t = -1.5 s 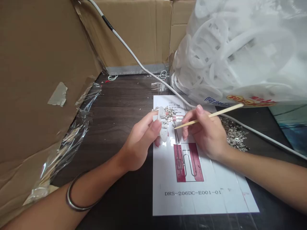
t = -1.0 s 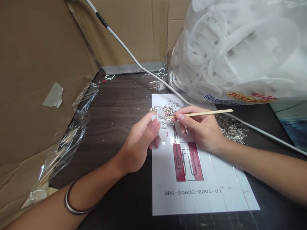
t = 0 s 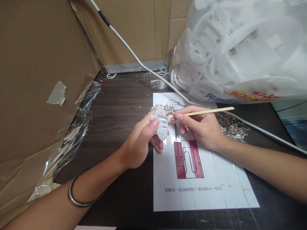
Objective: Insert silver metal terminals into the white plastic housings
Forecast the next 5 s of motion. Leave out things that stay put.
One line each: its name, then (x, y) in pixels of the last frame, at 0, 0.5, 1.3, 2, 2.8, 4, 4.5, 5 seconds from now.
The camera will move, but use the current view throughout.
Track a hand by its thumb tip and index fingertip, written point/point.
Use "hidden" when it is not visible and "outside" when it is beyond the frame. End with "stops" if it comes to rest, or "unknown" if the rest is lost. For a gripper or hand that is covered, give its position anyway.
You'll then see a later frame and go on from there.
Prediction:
round white plastic housing: (161, 123) (162, 123) (163, 123) (162, 121) (162, 122) (168, 122) (170, 126) (166, 128)
thin wooden stick: (200, 112) (202, 112) (201, 111) (202, 111) (201, 109) (207, 113) (207, 127) (204, 112)
left hand: (158, 116)/(170, 120) (158, 115)/(170, 125) (157, 116)/(163, 133) (157, 115)/(169, 124) (157, 114)/(170, 124) (172, 125)/(168, 118) (177, 133)/(174, 125) (170, 132)/(168, 143)
right hand: (174, 115)/(174, 118) (173, 116)/(174, 119) (177, 113)/(177, 117) (176, 112)/(177, 117) (175, 111)/(177, 117) (180, 107)/(173, 106) (176, 120)/(165, 115) (177, 112)/(177, 116)

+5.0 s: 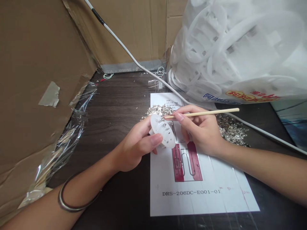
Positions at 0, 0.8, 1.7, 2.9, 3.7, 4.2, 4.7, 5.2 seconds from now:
round white plastic housing: (163, 131) (164, 132) (164, 135) (163, 135) (164, 139) (167, 126) (167, 121) (168, 123)
thin wooden stick: (201, 114) (199, 113) (197, 114) (198, 119) (199, 118) (202, 110) (204, 105) (204, 105)
left hand: (166, 135)/(164, 146) (172, 138)/(167, 141) (169, 141)/(162, 138) (171, 139)/(164, 138) (172, 147)/(169, 137) (172, 128)/(178, 121) (170, 126)/(179, 117) (173, 124)/(181, 117)
right hand: (174, 113)/(174, 117) (173, 114)/(174, 121) (171, 119)/(171, 123) (169, 124)/(166, 124) (167, 125)/(171, 129) (173, 111)/(176, 119) (175, 108)/(175, 112) (177, 109)/(177, 114)

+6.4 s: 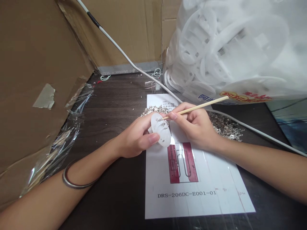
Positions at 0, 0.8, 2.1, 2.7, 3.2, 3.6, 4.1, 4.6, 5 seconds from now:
thin wooden stick: (195, 108) (196, 108) (196, 110) (199, 108) (198, 110) (196, 113) (202, 110) stops
left hand: (164, 134)/(168, 126) (164, 135)/(170, 125) (165, 132)/(171, 124) (166, 136)/(169, 124) (168, 137)/(169, 126) (168, 138)/(168, 126) (165, 138)/(167, 123) (162, 138)/(170, 118) (162, 136)/(166, 125)
right hand: (167, 114)/(166, 119) (168, 114)/(167, 120) (166, 117)/(167, 122) (170, 114)/(167, 121) (167, 117)/(167, 122) (165, 121)/(166, 123) (172, 115)/(174, 119) (172, 113)/(174, 120) (167, 116)/(168, 121)

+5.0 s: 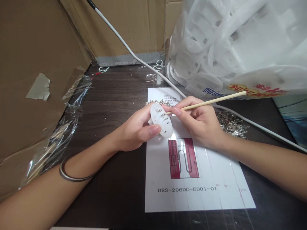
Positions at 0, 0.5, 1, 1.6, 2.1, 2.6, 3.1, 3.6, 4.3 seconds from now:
left hand: (163, 131)/(168, 120) (161, 129)/(171, 121) (160, 123)/(172, 118) (163, 125)/(174, 113) (163, 124)/(166, 123) (162, 124)/(169, 120) (162, 120)/(175, 113) (159, 120)/(166, 120) (159, 119)/(167, 119)
right hand: (169, 110)/(170, 115) (177, 109)/(179, 116) (173, 112)/(175, 117) (176, 107)/(174, 112) (174, 107)/(172, 111) (171, 107)/(168, 109) (169, 111)/(165, 113) (175, 104)/(175, 113) (171, 110)/(173, 116)

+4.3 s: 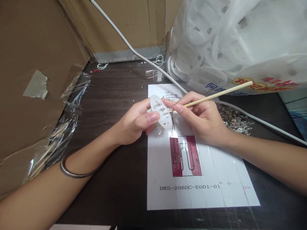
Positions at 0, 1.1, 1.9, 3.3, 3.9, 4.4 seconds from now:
round white plastic housing: (161, 112) (161, 112) (160, 111) (161, 111) (163, 113) (169, 109)
thin wooden stick: (209, 98) (209, 97) (210, 96) (209, 96) (213, 96) (214, 115)
left hand: (159, 116)/(168, 116) (159, 115)/(161, 120) (156, 115)/(162, 119) (156, 113)/(169, 111) (159, 117)/(165, 120) (174, 131)/(174, 91)
right hand: (173, 106)/(175, 113) (171, 104)/(170, 110) (174, 104)/(177, 111) (171, 103)/(173, 113) (174, 102)/(173, 107) (177, 101)/(175, 98)

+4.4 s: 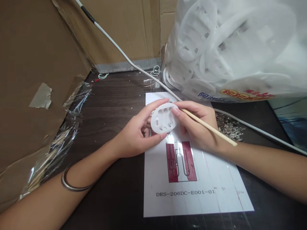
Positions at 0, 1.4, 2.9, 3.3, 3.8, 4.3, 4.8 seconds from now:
thin wooden stick: (204, 124) (194, 131) (195, 131) (194, 129) (195, 133) stops
left hand: (168, 138)/(168, 101) (152, 114)/(154, 108) (163, 123)/(158, 139) (163, 118)/(158, 135) (155, 116)/(154, 131) (157, 118)/(153, 130) (159, 119)/(155, 134)
right hand: (171, 111)/(169, 108) (162, 144)/(160, 107) (167, 134)/(168, 112) (167, 131)/(167, 110) (168, 135)/(165, 117) (167, 136)/(164, 119) (167, 138)/(165, 120)

